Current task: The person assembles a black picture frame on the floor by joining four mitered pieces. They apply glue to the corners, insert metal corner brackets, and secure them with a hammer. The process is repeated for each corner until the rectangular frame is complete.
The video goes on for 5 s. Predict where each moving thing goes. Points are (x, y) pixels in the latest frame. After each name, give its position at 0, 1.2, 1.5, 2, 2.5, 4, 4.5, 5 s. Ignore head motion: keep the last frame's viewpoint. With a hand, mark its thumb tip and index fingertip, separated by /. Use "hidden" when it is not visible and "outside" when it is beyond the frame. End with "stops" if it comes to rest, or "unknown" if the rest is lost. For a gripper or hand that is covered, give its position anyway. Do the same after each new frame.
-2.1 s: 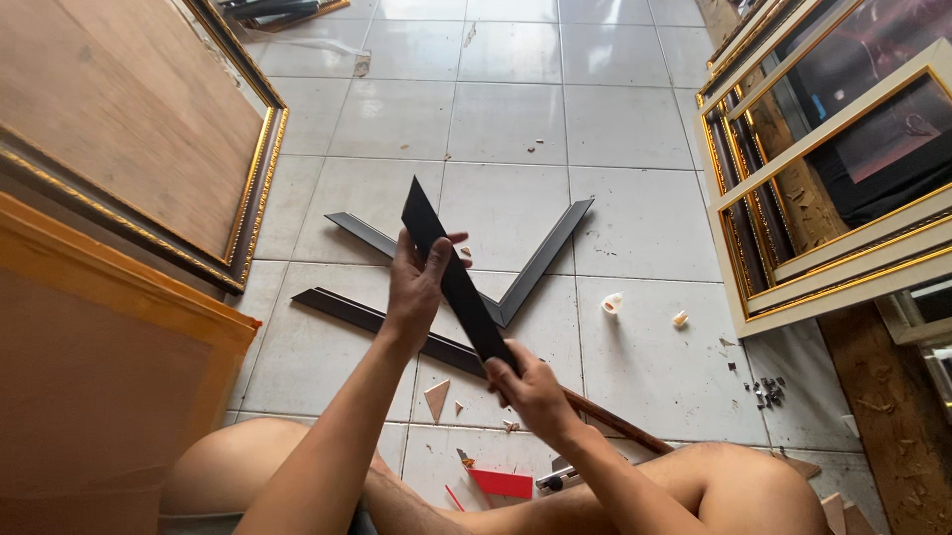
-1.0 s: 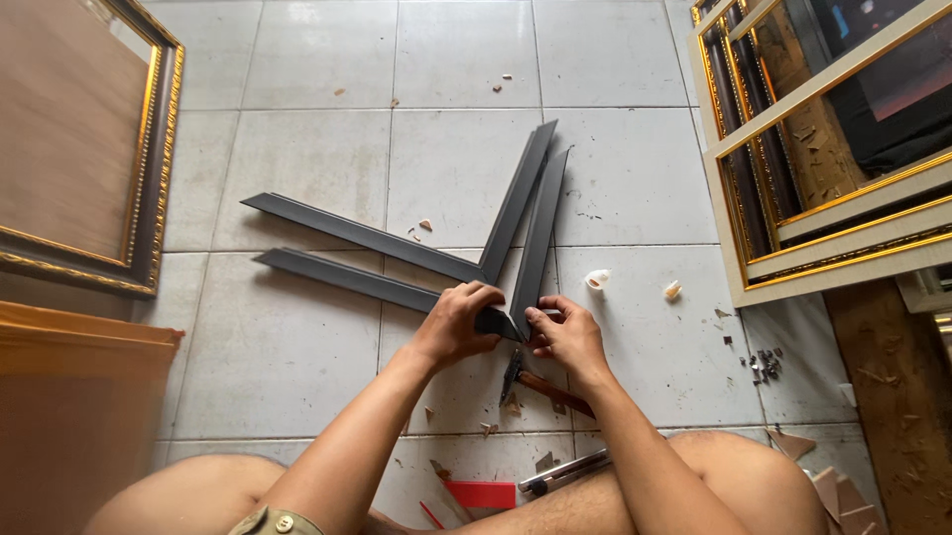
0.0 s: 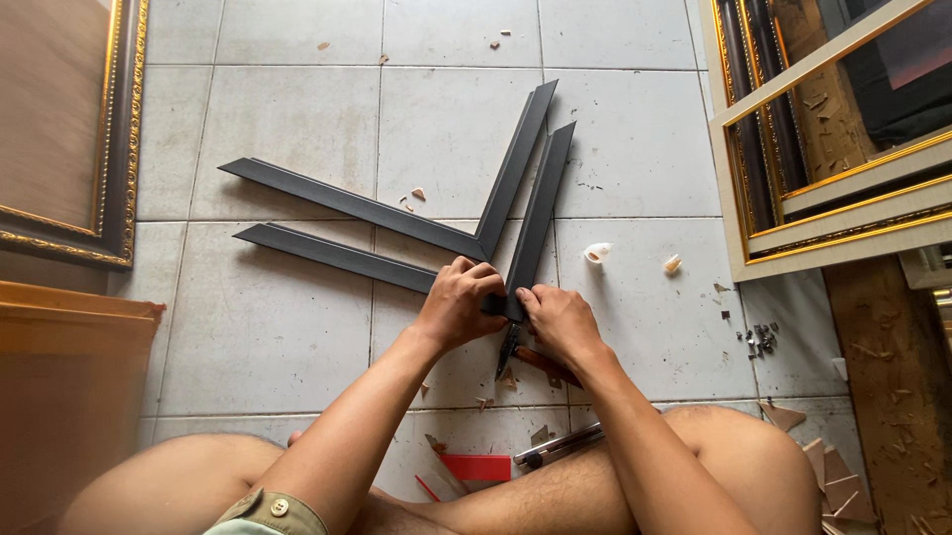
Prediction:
small white glue bottle: (595, 254) (595, 254) (595, 254) (595, 254) (595, 254) (598, 256) (537, 321) (535, 318)
left hand: (502, 320)/(498, 299) (506, 326)/(527, 292) (507, 330)/(526, 297) stops
right hand: (523, 289)/(533, 316) (525, 313)/(532, 317) (519, 302)/(536, 316) (530, 316)/(526, 324) (530, 315)/(529, 319) (591, 261)/(604, 253) (529, 329)/(534, 318) (528, 323)/(533, 311)

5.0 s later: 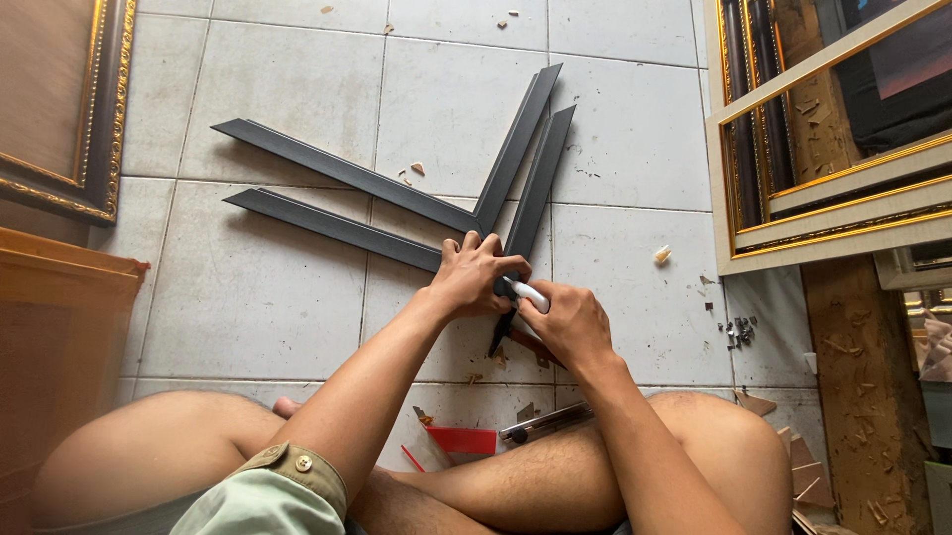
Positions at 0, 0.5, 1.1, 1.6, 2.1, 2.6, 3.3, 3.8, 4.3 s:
short black mitered frame strip: (535, 199) (535, 199) (535, 199) (534, 200) (536, 201) (538, 200) (539, 197) (543, 195) (545, 168)
small white glue bottle: (531, 296) (531, 293) (532, 296) (533, 300) (539, 307) (603, 245) stops
left hand: (502, 302)/(518, 280) (501, 304)/(518, 280) (501, 303)/(518, 281) (501, 303)/(517, 281) (502, 305)/(518, 283) (502, 303)/(520, 283) (503, 303)/(520, 280) (492, 305)/(520, 245) (479, 249)/(492, 222)
right hand: (524, 300)/(529, 289) (527, 300)/(528, 287) (529, 300)/(525, 292) (535, 310)/(532, 303) (542, 313)/(541, 305) (592, 248)/(600, 233) (523, 294)/(517, 296) (533, 278)/(527, 286) (537, 244)/(526, 197)

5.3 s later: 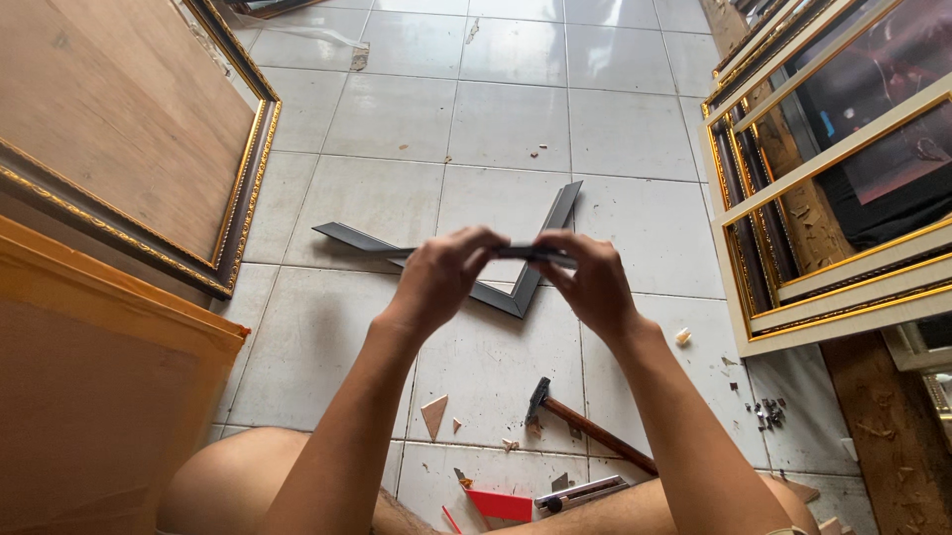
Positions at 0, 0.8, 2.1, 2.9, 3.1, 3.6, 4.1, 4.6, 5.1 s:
short black mitered frame strip: (543, 254) (556, 290) (561, 276) stops
long black mitered frame strip: (416, 253) (417, 309) (420, 294) stops
hammer with wooden handle: (576, 421) (576, 421) (576, 421) (576, 421) (576, 421) (570, 413) (569, 352) (550, 362) (548, 362)
left hand: (491, 249)/(507, 246) (503, 365)/(515, 353) (521, 396)/(532, 358) (519, 398)/(532, 357) (519, 398)/(532, 358) (521, 401)/(531, 360) stops
right hand: (536, 261)/(530, 241) (581, 347)/(580, 337) (538, 326)/(530, 318) (530, 335)/(521, 305) (528, 337)/(522, 303) (567, 424)/(574, 413) (564, 361)/(567, 329) (549, 378)/(534, 343) (548, 375)/(535, 338)

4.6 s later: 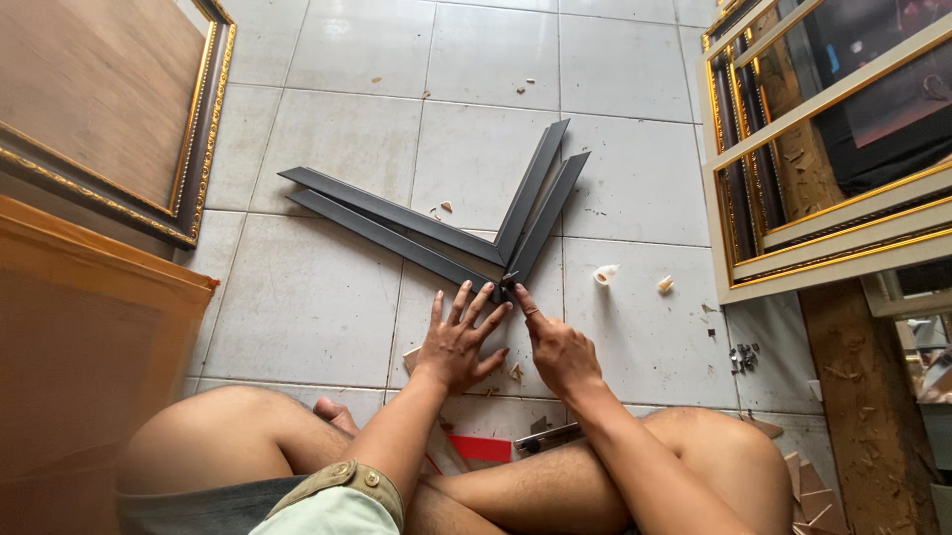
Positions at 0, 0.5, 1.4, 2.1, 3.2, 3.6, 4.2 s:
hammer with wooden handle: (528, 309) (526, 309) (578, 331) (584, 339) (584, 339) (584, 339) (580, 320)
right hand: (528, 324)/(513, 290) (527, 322)/(515, 285) (571, 318)/(581, 319) (729, 348)/(732, 341) (517, 282)/(500, 257) (515, 284)/(509, 247) (565, 325)/(574, 317)

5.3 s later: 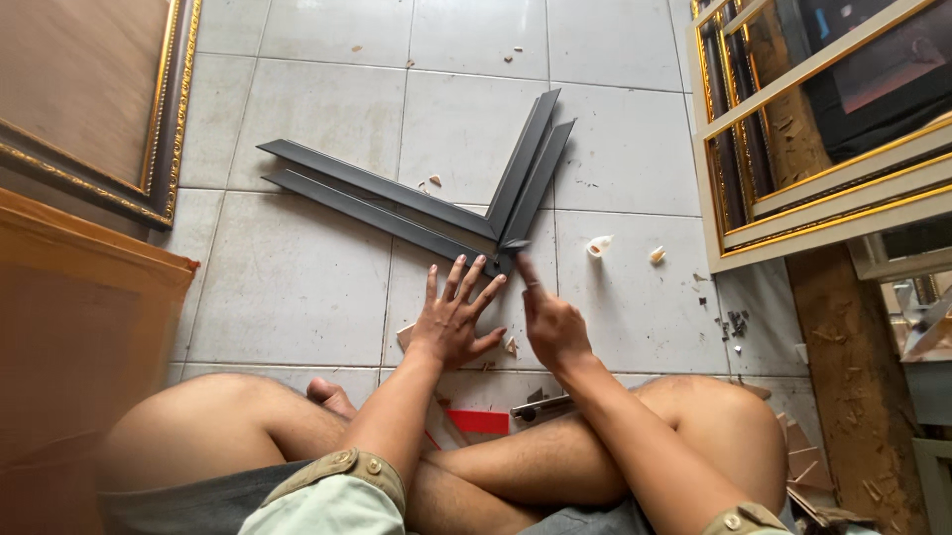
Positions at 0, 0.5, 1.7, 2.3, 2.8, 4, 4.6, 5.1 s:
short black mitered frame strip: (534, 195) (534, 195) (534, 195) (534, 195) (534, 195) (547, 107) (551, 169) (534, 176)
long black mitered frame strip: (381, 218) (381, 218) (381, 218) (381, 218) (381, 218) outside (492, 45) (486, 61)
black L-shaped frame half: (491, 229) (491, 229) (491, 229) (491, 229) (491, 229) (491, 229) (356, 291) (311, 227)
hammer with wooden handle: (531, 282) (518, 286) (515, 290) (519, 288) (522, 286) (522, 341) stops
left hand: (502, 332)/(503, 277) (498, 344)/(496, 284) (503, 344)/(494, 284) (505, 342)/(497, 281) (499, 344)/(492, 284) outside (430, 256)/(407, 231) (451, 281)/(468, 259)
right hand: (527, 295)/(519, 255) (518, 301)/(504, 263) (516, 301)/(502, 264) (518, 299)/(504, 263) (522, 301)/(507, 261) (524, 262)/(533, 236) (557, 227)/(532, 238) (521, 243)/(529, 245)

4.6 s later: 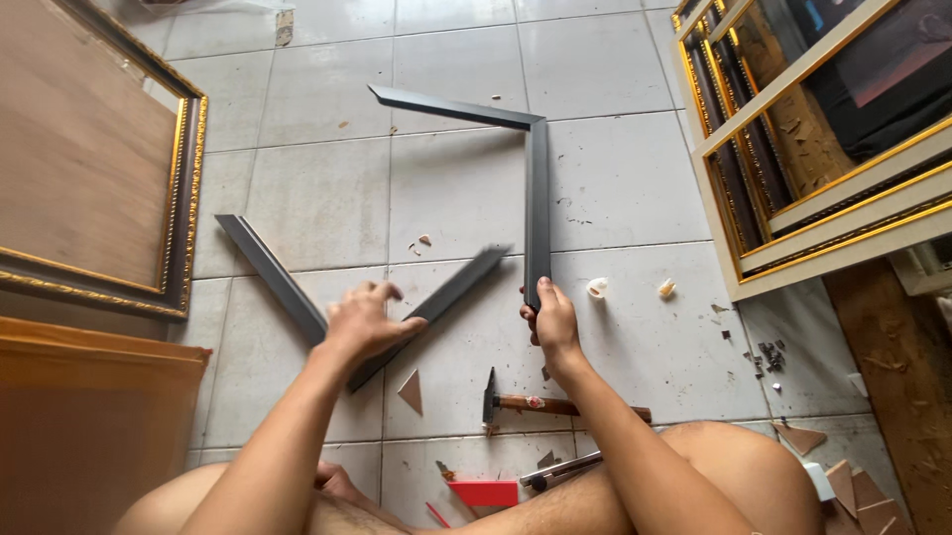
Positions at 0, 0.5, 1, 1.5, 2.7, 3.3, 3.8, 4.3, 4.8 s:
short black mitered frame strip: (537, 215) (522, 223) (521, 229) (519, 224) stops
black L-shaped frame half: (347, 372) (297, 314) (311, 288) (312, 284) (311, 288) stops
left hand: (420, 324)/(398, 299) (446, 345)/(462, 320) (480, 350)/(472, 324) (511, 351)/(473, 320) (485, 346)/(477, 319) (491, 346)/(486, 316) (495, 350)/(510, 318) stops
right hand: (546, 279)/(523, 291) (513, 297)/(526, 295) (502, 309)/(507, 336) (496, 303)/(512, 334) (492, 319)/(508, 339) (493, 313)/(509, 342) (502, 325)/(514, 345) (504, 337)/(506, 346) (500, 322)/(516, 337)

